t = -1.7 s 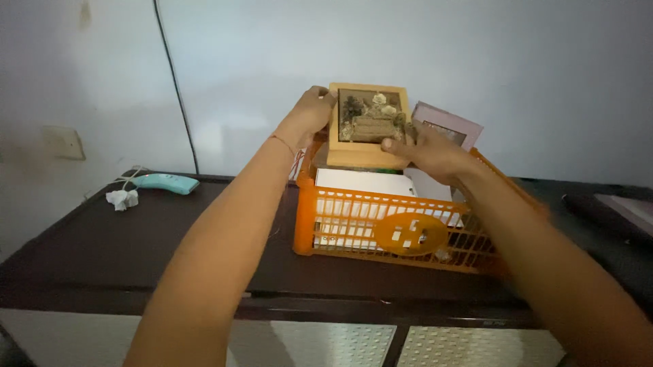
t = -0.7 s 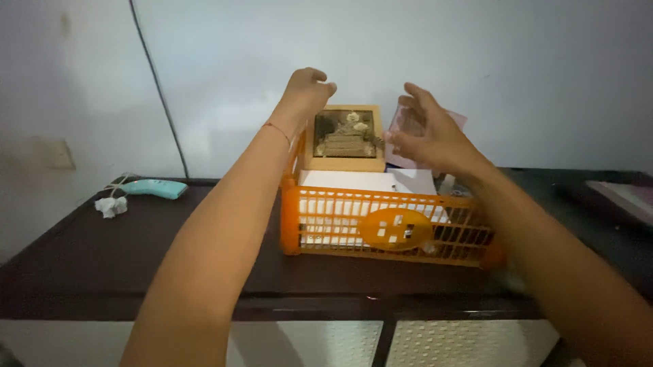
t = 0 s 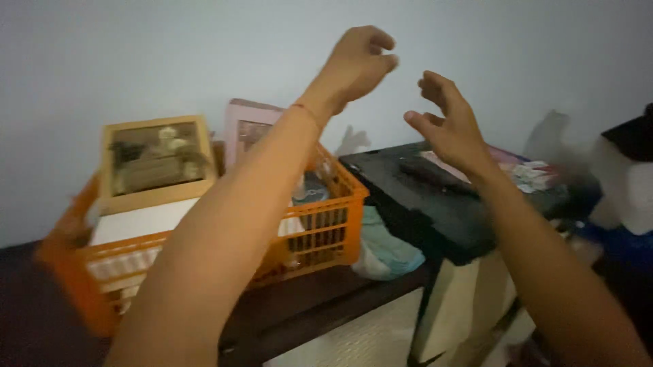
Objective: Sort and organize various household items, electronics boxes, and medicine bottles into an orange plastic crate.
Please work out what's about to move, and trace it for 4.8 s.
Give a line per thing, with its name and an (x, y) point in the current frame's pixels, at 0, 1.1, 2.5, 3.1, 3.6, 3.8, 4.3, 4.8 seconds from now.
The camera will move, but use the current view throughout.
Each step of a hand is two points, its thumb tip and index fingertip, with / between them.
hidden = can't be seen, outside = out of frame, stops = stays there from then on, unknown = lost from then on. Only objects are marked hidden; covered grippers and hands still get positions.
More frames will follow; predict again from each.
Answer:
red and white medicine packets: (531, 175) (526, 165) (511, 111) (452, 118) (342, 96) (296, 137) (284, 175) (272, 210)
left hand: (395, 59)/(391, 43) (538, 174)/(527, 170) (508, 124)/(485, 110) (450, 138)/(429, 118) (329, 113)/(309, 93) (287, 150)/(270, 115) (277, 197)/(271, 182) (291, 165)/(278, 168)
right hand: (408, 116)/(427, 73) (558, 129)/(515, 144) (515, 133)/(530, 117) (459, 139)/(475, 131) (347, 120)/(362, 102) (305, 152)/(311, 121) (295, 194)/(283, 180) (290, 175)/(283, 162)

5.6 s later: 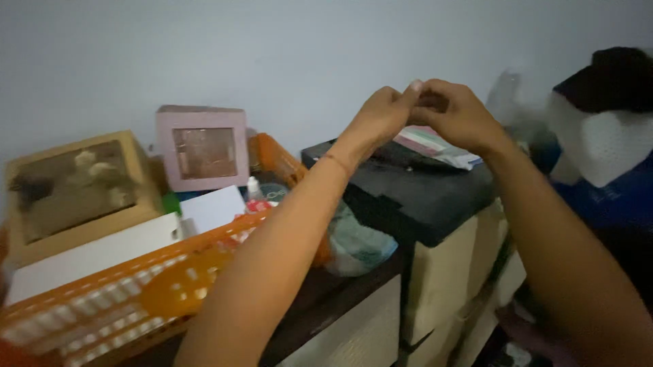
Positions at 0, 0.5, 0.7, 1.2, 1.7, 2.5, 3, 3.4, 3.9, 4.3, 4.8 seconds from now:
pink booklet with papers: (434, 146) (434, 146) (456, 124) (462, 123) (458, 101) (449, 67) (380, 72) (273, 78) (206, 132) (210, 154) (220, 175)
blue plastic pouch: hidden hidden hidden hidden (499, 108) (503, 55) (424, 44) (339, 31) (186, 9) (206, 77) (205, 108)
left hand: (422, 85)/(406, 116) (422, 116)/(417, 114) (423, 125)/(420, 123) (432, 126)/(420, 115) (419, 96)/(406, 100) (406, 64)/(395, 73) (331, 79)/(320, 90) (229, 100)/(225, 90) (189, 182)/(176, 158) (198, 191)/(164, 155) (175, 187)/(173, 169)
right hand: (410, 112)/(408, 101) (474, 129)/(479, 125) (467, 128)/(466, 134) (468, 131)/(473, 131) (471, 132)/(468, 136) (500, 101)/(466, 111) (431, 111)/(428, 87) (349, 112)/(346, 80) (291, 143)/(282, 120) (279, 171)/(273, 153) (285, 151)/(307, 100)

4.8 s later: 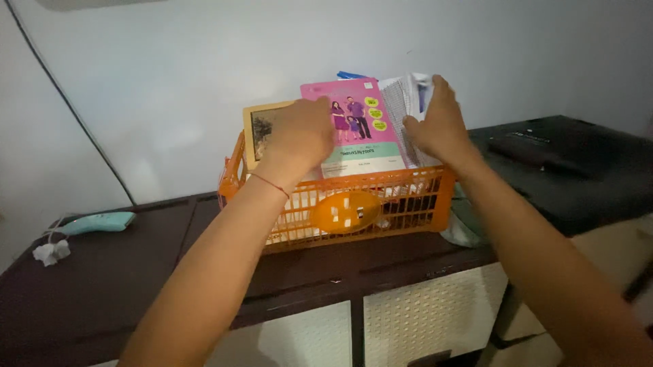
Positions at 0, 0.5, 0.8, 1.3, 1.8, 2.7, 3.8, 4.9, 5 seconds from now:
pink booklet with papers: (354, 127) (348, 115) (358, 133) (363, 126) (361, 127) (374, 138) stops
blue plastic pouch: (352, 75) (363, 75) (377, 82) (380, 63) (382, 74) (369, 87) (379, 91) stops
black CIMB Niaga bag: (533, 152) (533, 152) (533, 152) (533, 152) (533, 152) (533, 152) (533, 152) (552, 139) (546, 138)
left hand: (324, 130)/(324, 118) (358, 157)/(363, 148) (360, 102)/(356, 90) (364, 60)/(362, 39) (365, 46)/(378, 40) (361, 88)/(367, 57) (413, 55)/(402, 62) (505, 127)/(495, 126) (500, 123)/(492, 125)
right hand: (406, 119)/(436, 76) (383, 152)/(387, 146) (385, 145)/(387, 139) (384, 138)/(389, 138) (388, 131)/(391, 129) (383, 95)/(382, 86) (449, 93)/(444, 90) (594, 136)/(601, 143) (590, 138)/(597, 145)

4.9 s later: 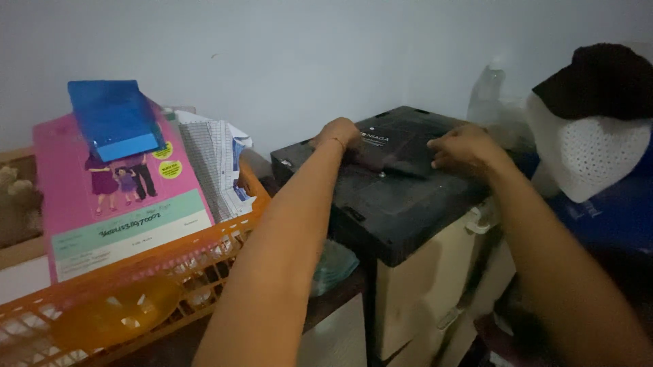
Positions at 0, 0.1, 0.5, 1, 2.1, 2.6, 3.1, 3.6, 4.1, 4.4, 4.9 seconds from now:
black CIMB Niaga bag: (396, 148) (392, 147) (394, 111) (421, 71) (212, 66) outside (12, 182) outside (43, 181) stops
left hand: (355, 137)/(348, 135) (352, 132)/(345, 134) (350, 114)/(354, 108) (350, 86)/(352, 71) (149, 81)/(151, 68) outside outside (18, 224)/outside (93, 202)/(47, 126) (238, 163)/(230, 95) (369, 123)/(367, 102)
right hand: (428, 144)/(436, 149) (426, 146)/(434, 151) (416, 133)/(429, 142) (431, 101)/(445, 103) (281, 88)/(284, 70) (90, 155)/(108, 128) (104, 211)/(138, 150) (39, 234)/(32, 144) (94, 214)/(94, 125) (308, 145)/(304, 119) (374, 166)/(378, 157)

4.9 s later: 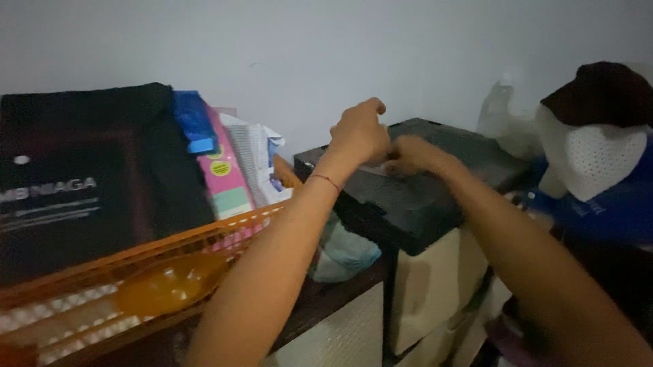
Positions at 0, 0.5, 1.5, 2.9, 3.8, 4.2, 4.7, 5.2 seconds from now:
small translucent ruler: (373, 170) (391, 151) (347, 120) (391, 146) (393, 129) (389, 125) (385, 123) (378, 121)
small metal piece: (399, 182) (399, 182) (399, 182) hidden (413, 140) (412, 137) (408, 133) (404, 128)
left hand: (382, 130)/(381, 113) (369, 125)/(363, 119) (343, 124)/(339, 123) (394, 147)/(397, 154) (410, 139)/(413, 137) (411, 130)/(413, 136) (406, 129)/(410, 133) (398, 125)/(404, 129)
right hand: (385, 170)/(387, 162) (400, 155)/(391, 155) (376, 147)/(371, 142) (408, 174)/(405, 171) (419, 138)/(418, 143) (417, 136)/(417, 129) (415, 138)/(415, 129) (413, 131)/(412, 127)

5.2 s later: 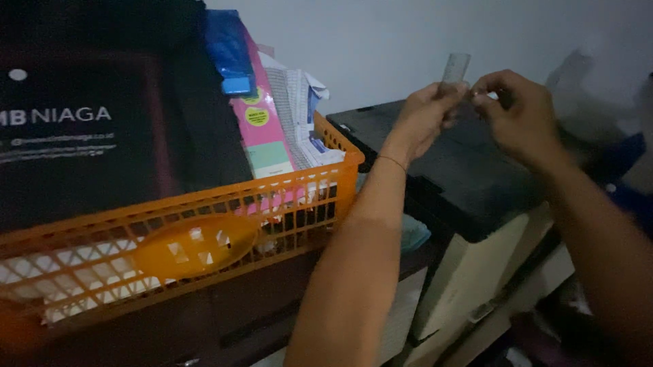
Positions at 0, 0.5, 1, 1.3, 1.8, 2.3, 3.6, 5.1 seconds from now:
small translucent ruler: (454, 74) (464, 66) (380, 43) (213, 65) outside outside outside outside
small white piece: (492, 96) (501, 87) (440, 60) (266, 77) outside outside hidden hidden
small metal piece: (471, 93) (452, 80) (421, 59) (269, 84) outside outside hidden hidden
left hand: (460, 89)/(464, 96) (483, 73)/(484, 81) (404, 59)/(420, 56) (241, 91)/(254, 66) outside outside outside outside
right hand: (479, 99)/(477, 94) (487, 86)/(492, 82) (417, 61)/(427, 46) (244, 80)/(246, 57) outside unknown

